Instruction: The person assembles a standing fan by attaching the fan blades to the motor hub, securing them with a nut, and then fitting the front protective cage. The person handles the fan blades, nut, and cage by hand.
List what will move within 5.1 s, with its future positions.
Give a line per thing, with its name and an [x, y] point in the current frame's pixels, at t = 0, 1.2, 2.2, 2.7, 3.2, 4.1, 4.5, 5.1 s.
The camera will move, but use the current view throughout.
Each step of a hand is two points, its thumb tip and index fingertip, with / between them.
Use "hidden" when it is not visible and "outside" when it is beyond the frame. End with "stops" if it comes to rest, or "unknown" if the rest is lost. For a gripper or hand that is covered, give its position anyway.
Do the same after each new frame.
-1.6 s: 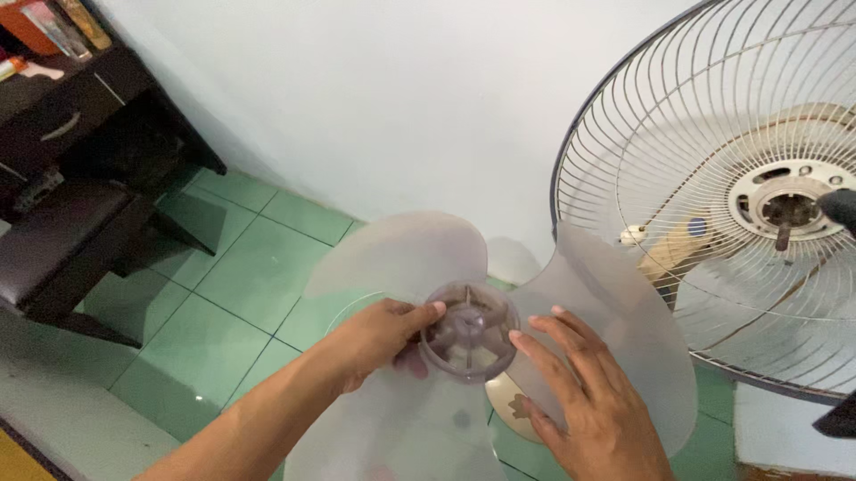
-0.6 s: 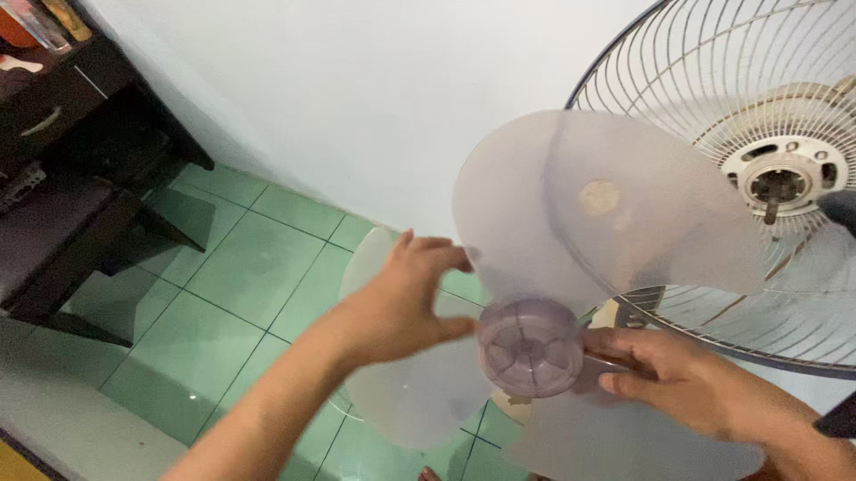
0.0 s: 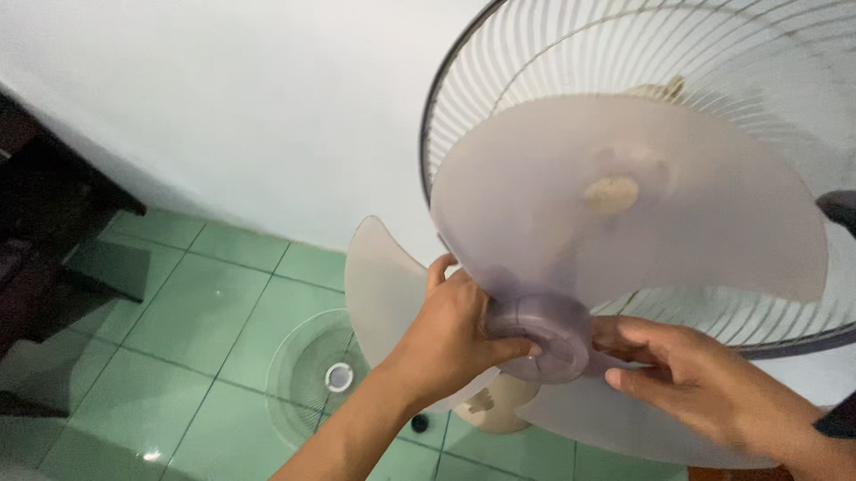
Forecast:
translucent purple fan blade: [539, 338] [584, 323] [608, 272] [615, 264] [613, 269] [606, 271] [605, 275] [608, 265]
left hand: [530, 358]/[513, 297] [545, 318]/[560, 289] [588, 287]/[595, 225] [599, 285]/[601, 216] [595, 287]/[598, 223] [593, 284]/[589, 223] [589, 290]/[587, 242] [593, 279]/[593, 228]
right hand: [610, 378]/[588, 350] [625, 227]/[603, 248] unknown

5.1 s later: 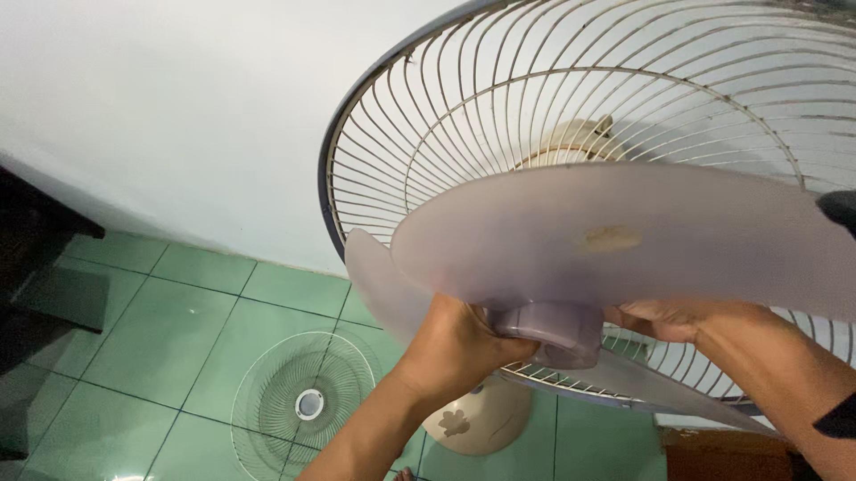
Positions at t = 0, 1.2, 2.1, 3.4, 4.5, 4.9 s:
translucent purple fan blade: [551, 331] [556, 334] [554, 339] [558, 348] [560, 326] [539, 332]
left hand: [536, 348]/[535, 288] [548, 347]/[543, 279] [545, 354]/[542, 285] [538, 336]/[547, 300] [542, 343]/[533, 283] [527, 341]/[519, 311]

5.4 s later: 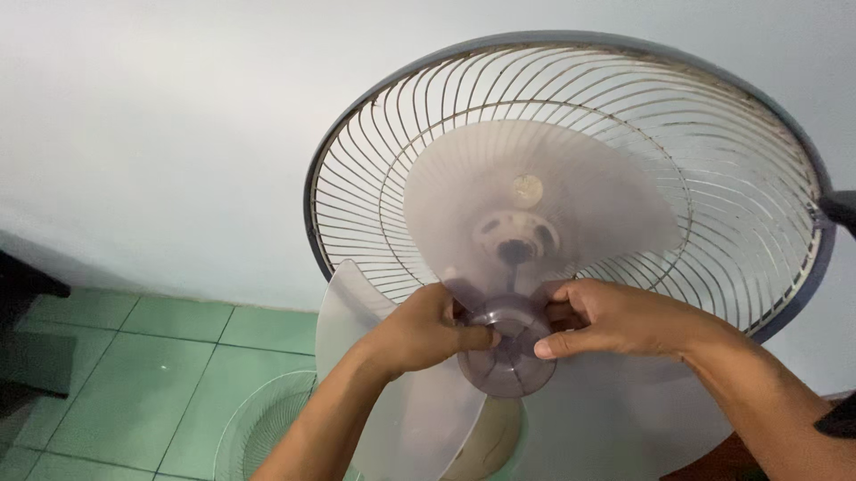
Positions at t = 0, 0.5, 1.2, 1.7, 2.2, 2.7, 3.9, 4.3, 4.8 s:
translucent purple fan blade: [508, 345] [511, 305] [502, 295] [501, 290] [510, 279] [509, 286] [504, 286] [503, 279] [507, 285]
left hand: [489, 346]/[490, 324] [494, 313]/[502, 270] [490, 314]/[491, 255] [485, 299]/[486, 250] [495, 289]/[472, 227] [490, 308]/[515, 317] [492, 292]/[506, 306] [495, 289]/[503, 306] [500, 293]/[507, 306]
right hand: [538, 355]/[519, 323] [533, 320]/[535, 275] [531, 319]/[519, 271] [523, 313]/[533, 264] [529, 298]/[545, 260] [524, 306]/[549, 277] [514, 305]/[543, 289] [517, 300]/[555, 256] [511, 308]/[551, 267]

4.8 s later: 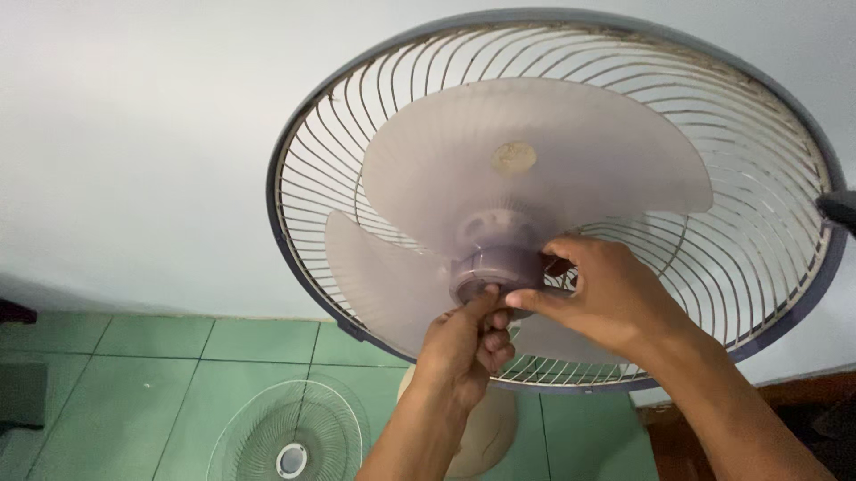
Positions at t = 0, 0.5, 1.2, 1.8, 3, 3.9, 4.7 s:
left hand: [490, 286]/[498, 300] [487, 297]/[491, 306] [443, 308]/[500, 340] [426, 268]/[502, 315] [437, 274]/[481, 319] [430, 281]/[493, 330] outside
right hand: [502, 304]/[541, 256] [489, 296]/[532, 287] [569, 333]/[574, 338] [499, 299]/[466, 302] [506, 303]/[476, 309] [513, 298]/[485, 307] [403, 440]/[381, 449]

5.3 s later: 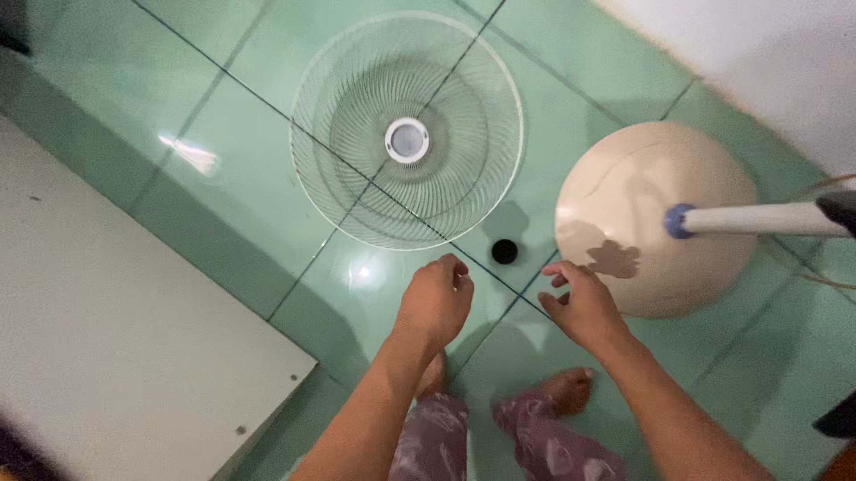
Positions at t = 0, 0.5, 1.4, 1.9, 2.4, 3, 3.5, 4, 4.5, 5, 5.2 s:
black plastic blade nut: [504, 251] [515, 247] outside hidden hidden hidden hidden hidden hidden hidden hidden
left hand: [463, 277]/[459, 271] [465, 246]/[465, 245] outside unknown
right hand: [541, 299]/[545, 275] [524, 294]/[515, 256] outside/[853, 239] unknown

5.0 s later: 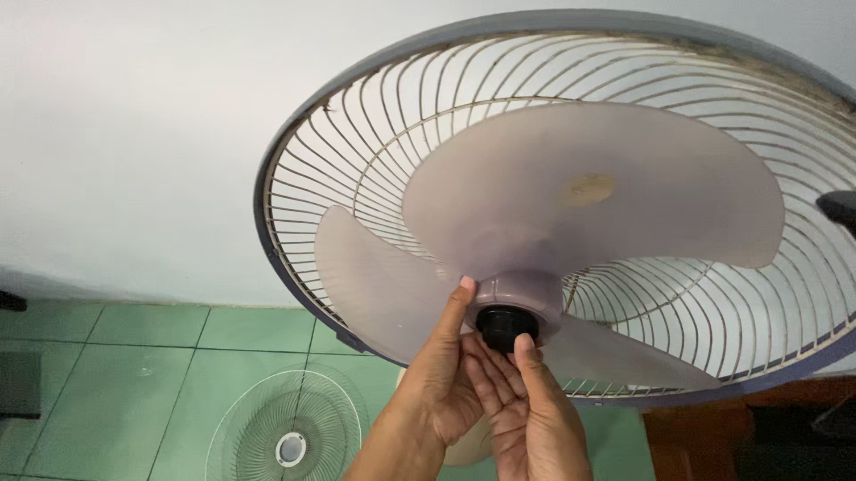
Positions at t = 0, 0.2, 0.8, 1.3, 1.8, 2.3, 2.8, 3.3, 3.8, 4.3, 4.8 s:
translucent purple fan blade: [515, 305] [517, 307] [513, 295] [515, 299] [505, 300] [501, 297] [501, 289] [509, 288] [503, 285] [502, 289] [495, 279]
black plastic blade nut: [507, 327] [509, 331] [507, 316] [509, 321] [503, 325] [493, 321] [491, 313] [497, 308] [493, 307] [492, 310] [487, 302]
left hand: [460, 280]/[511, 324] [462, 287]/[505, 332] [460, 273]/[518, 325] [465, 271]/[518, 327] [486, 315]/[513, 338] [470, 310]/[508, 346] [483, 311]/[497, 341] [464, 306]/[497, 335] [457, 309]/[527, 335] [486, 313]/[500, 338] [483, 314]/[474, 320]
right hand: [524, 336]/[498, 338] [511, 337]/[514, 342] [499, 366]/[486, 314] [514, 391]/[505, 328] [538, 378]/[530, 330] [530, 321]/[564, 280] [519, 311]/[545, 289] [529, 310]/[547, 278] [525, 308]/[552, 286] [521, 311]/[539, 275] [523, 307]/[544, 265]

